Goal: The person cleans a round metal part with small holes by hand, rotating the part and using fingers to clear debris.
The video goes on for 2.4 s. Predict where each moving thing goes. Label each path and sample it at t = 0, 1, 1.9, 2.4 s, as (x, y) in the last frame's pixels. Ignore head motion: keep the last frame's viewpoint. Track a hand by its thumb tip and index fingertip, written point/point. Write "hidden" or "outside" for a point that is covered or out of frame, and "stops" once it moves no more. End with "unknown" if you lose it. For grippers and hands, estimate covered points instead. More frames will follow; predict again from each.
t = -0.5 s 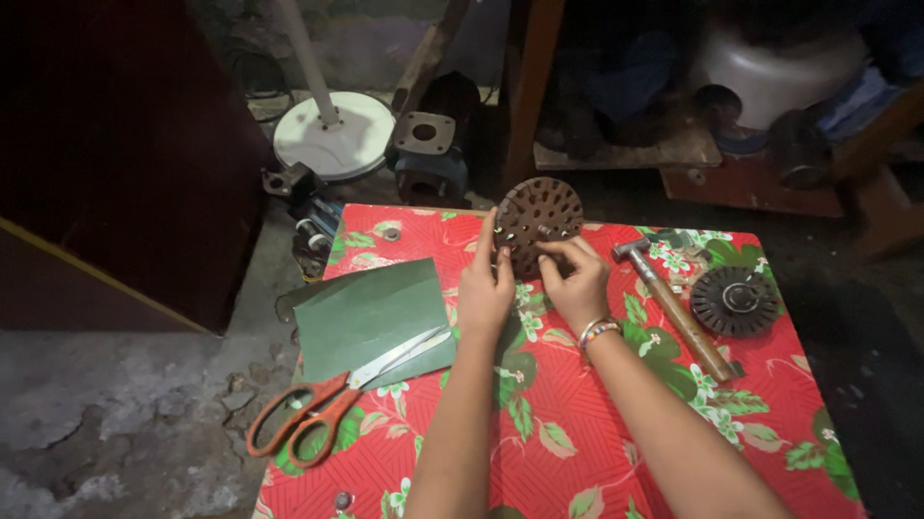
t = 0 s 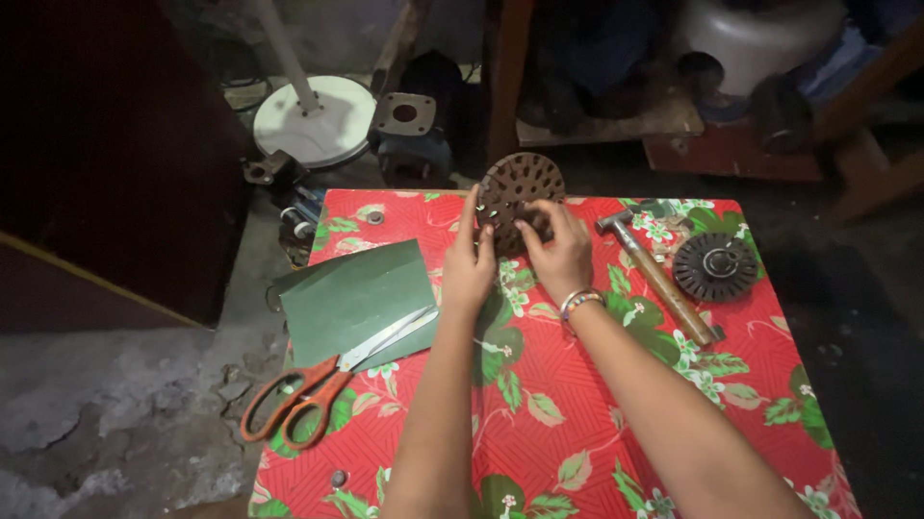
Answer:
right hand: (520, 223)/(532, 209) (515, 237)/(521, 218) (516, 239)/(516, 212) (514, 238)/(511, 216)

